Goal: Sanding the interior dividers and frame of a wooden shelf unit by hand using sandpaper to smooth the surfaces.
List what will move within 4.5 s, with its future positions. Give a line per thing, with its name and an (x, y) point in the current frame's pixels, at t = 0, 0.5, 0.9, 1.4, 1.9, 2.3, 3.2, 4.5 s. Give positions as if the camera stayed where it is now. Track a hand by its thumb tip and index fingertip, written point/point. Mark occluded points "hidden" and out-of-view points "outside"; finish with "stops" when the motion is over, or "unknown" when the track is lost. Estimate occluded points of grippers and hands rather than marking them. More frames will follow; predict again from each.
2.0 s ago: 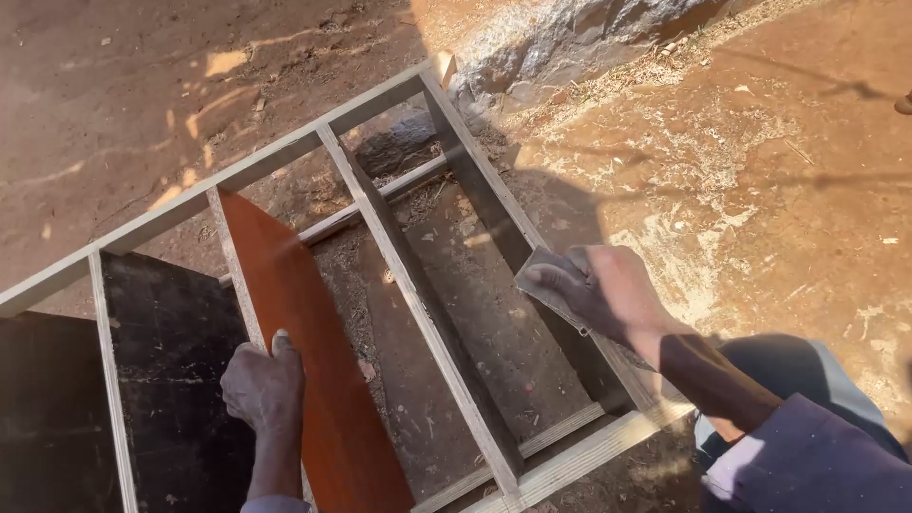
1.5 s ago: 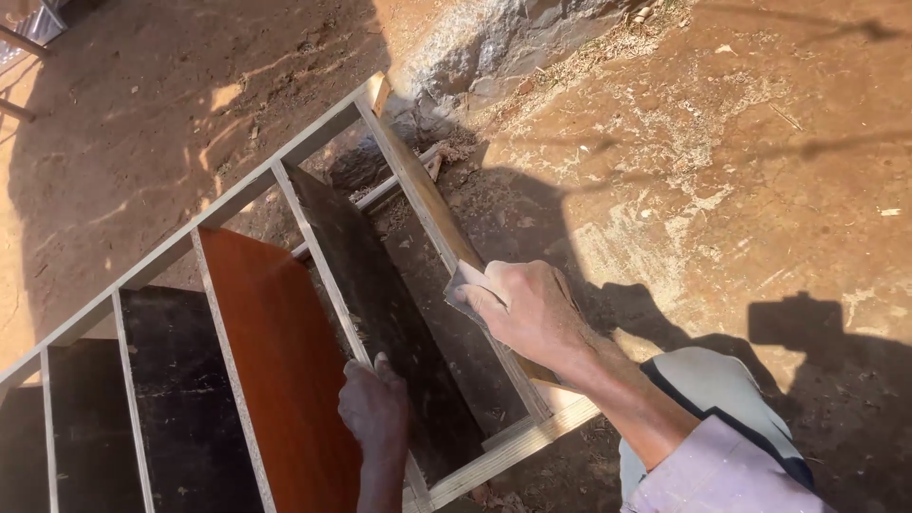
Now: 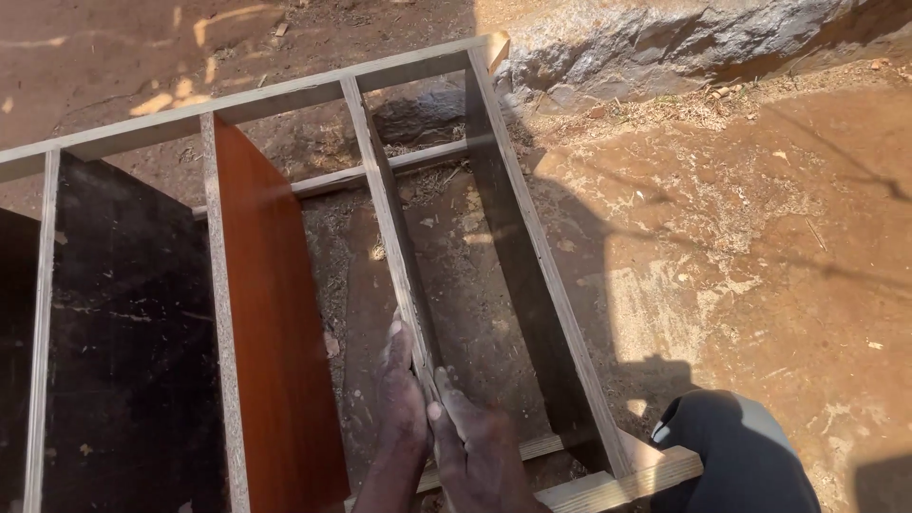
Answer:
folded gray sandpaper: (433, 392) (415, 313) (408, 291) (398, 325) (433, 395) (436, 379) (497, 441) (470, 377)
left hand: (395, 329)/(402, 320) (413, 337)/(420, 315) (370, 326)/(426, 296) (346, 339)/(411, 310) (353, 330)/(413, 300) (354, 338)/(410, 305) (372, 330)/(424, 305) (310, 295)/(296, 345)
right hand: (435, 404)/(426, 365) (416, 335)/(421, 306) (425, 424)/(432, 377) (439, 426)/(444, 377) (452, 451)/(450, 385) (438, 413)/(442, 360) (429, 471)/(414, 440) (481, 395)/(498, 418)

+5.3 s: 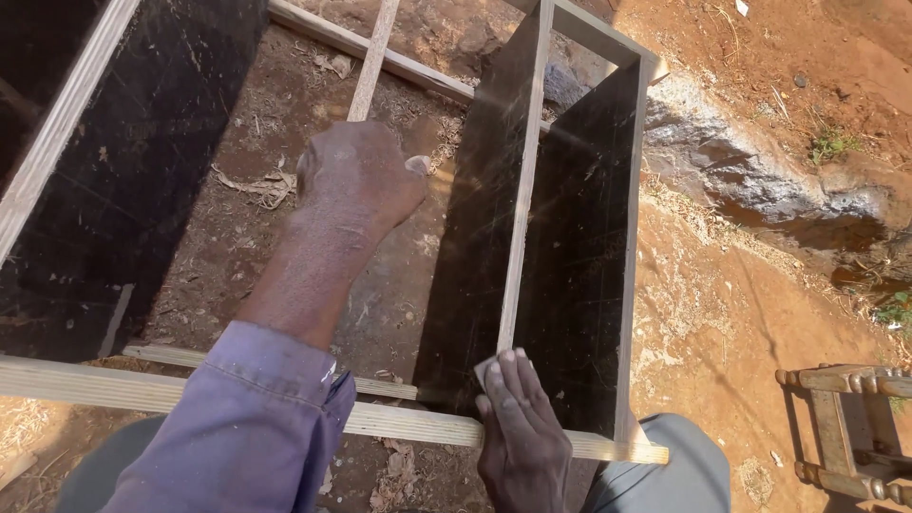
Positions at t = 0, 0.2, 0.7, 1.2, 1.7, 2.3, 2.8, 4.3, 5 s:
folded gray sandpaper: (489, 373) (494, 311) (535, 263) (519, 395) (501, 374) (502, 314) (245, 353) hidden hidden
left hand: (428, 167)/(374, 186) (431, 191)/(379, 182) (409, 196)/(384, 189) (485, 228)/(452, 210) (559, 288)/(489, 310) (528, 261)/(478, 241) (231, 332)/(223, 346) (352, 321)/(307, 321) (382, 220)/(299, 180)
right hand: (483, 397)/(491, 365) (488, 332)/(494, 304) (544, 267)/(536, 251) (506, 386)/(565, 423) (494, 365)/(520, 395) (530, 289)/(539, 354) (531, 349)/(535, 364) (525, 381)/(538, 406) (527, 386)/(526, 410)

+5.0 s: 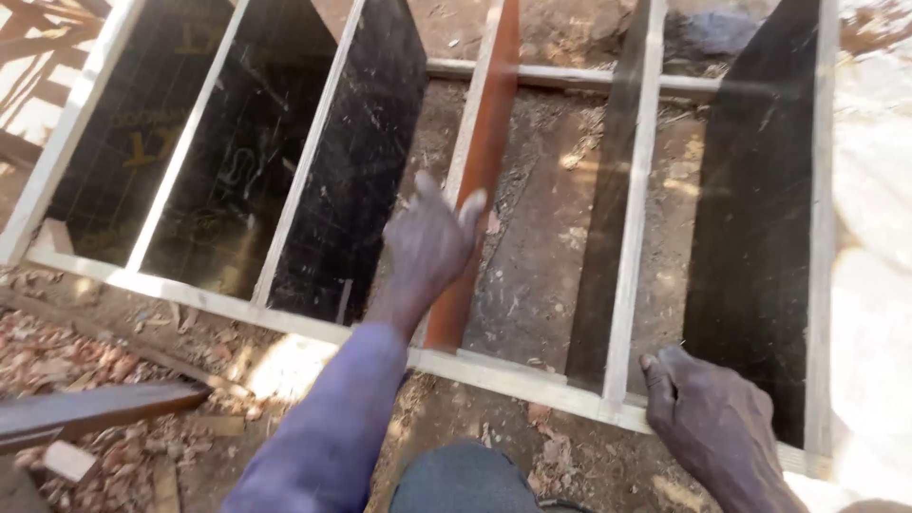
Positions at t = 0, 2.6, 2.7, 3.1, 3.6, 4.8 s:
folded gray sandpaper: hidden hidden hidden outside outside (491, 69)
left hand: (475, 201)/(419, 183) (478, 177)/(435, 183) (505, 72)/(462, 103) outside/(478, 8) outside/(482, 12) (505, 73)/(470, 70)

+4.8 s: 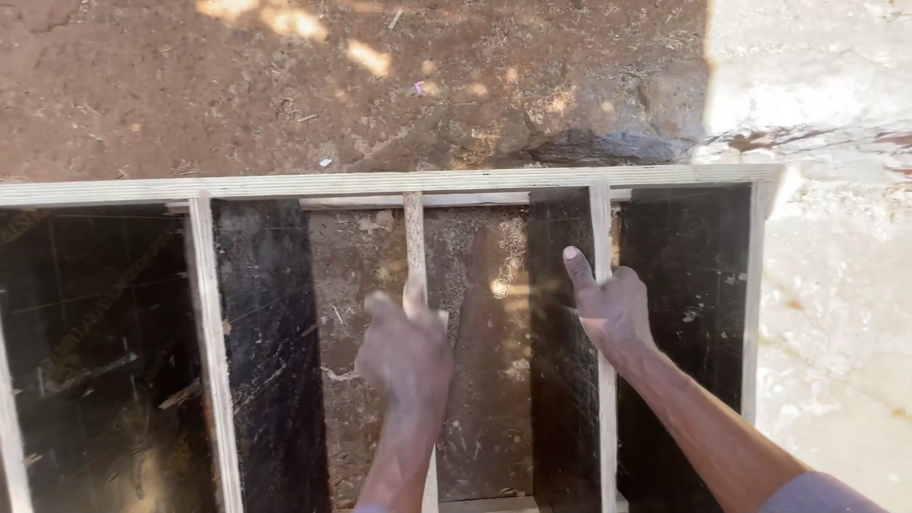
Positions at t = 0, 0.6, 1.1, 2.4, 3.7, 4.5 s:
folded gray sandpaper: (423, 313) (399, 288) (424, 266) (394, 252) (425, 257) (421, 331)
left hand: (441, 317)/(398, 321) (389, 250)/(401, 255) (422, 255)/(393, 255) (395, 236)/(395, 284) (414, 261)/(395, 270) (423, 312)/(403, 358)
right hand: (560, 255)/(586, 296) (553, 261)/(593, 286) (556, 262)/(593, 286) (572, 265)/(623, 276) (561, 278)/(588, 297) (574, 269)/(625, 276)

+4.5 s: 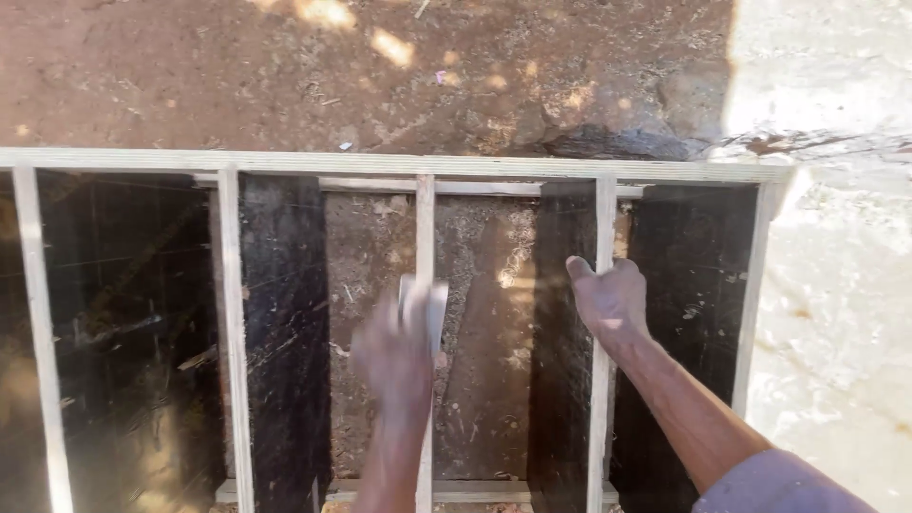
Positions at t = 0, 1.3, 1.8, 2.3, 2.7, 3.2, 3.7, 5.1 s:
folded gray sandpaper: (425, 311) (431, 359) (431, 381) (420, 493) outside outside outside (428, 439)
left hand: (428, 293)/(406, 336) (408, 353)/(421, 371) (400, 366)/(426, 415) (408, 474)/(423, 490) outside outside (277, 366)/(228, 382) (277, 352)/(247, 367)
right hand: (577, 261)/(628, 272) (575, 263)/(642, 263) (573, 265)/(634, 265) (581, 271)/(622, 266) (576, 265)/(617, 270) outside outside (410, 451)/(434, 399)

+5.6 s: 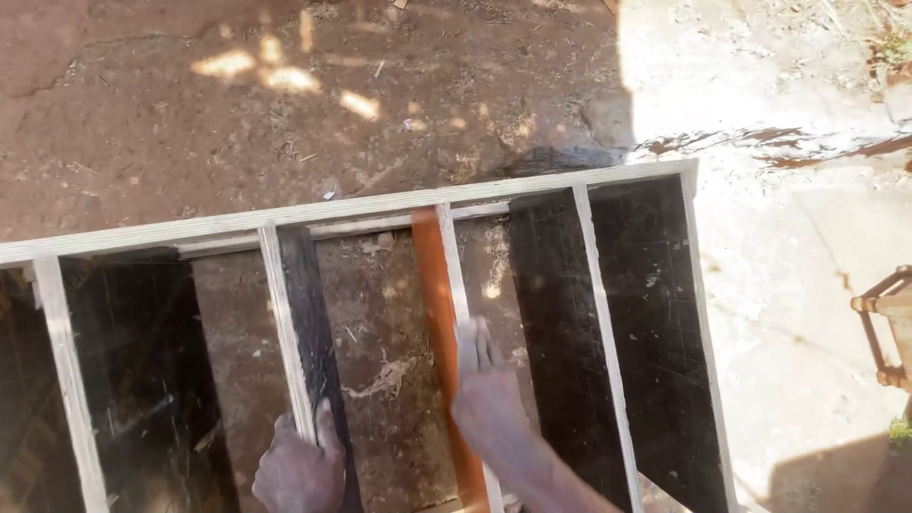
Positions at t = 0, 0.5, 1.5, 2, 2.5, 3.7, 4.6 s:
folded gray sandpaper: (469, 345) (482, 383) (444, 206) (461, 251) (449, 251) (446, 200) (446, 212)
left hand: (328, 406)/(287, 431) (332, 399)/(293, 418) (331, 402)/(289, 421) (329, 393)/(295, 418) (329, 396)/(292, 417) (298, 274)/(277, 298) (296, 268)/(259, 287)
right hand: (489, 390)/(480, 356) (496, 413)/(473, 361) (444, 198)/(474, 230) (463, 229)/(471, 263) (457, 230)/(475, 274) (439, 204)/(465, 230) (449, 202)/(474, 240)

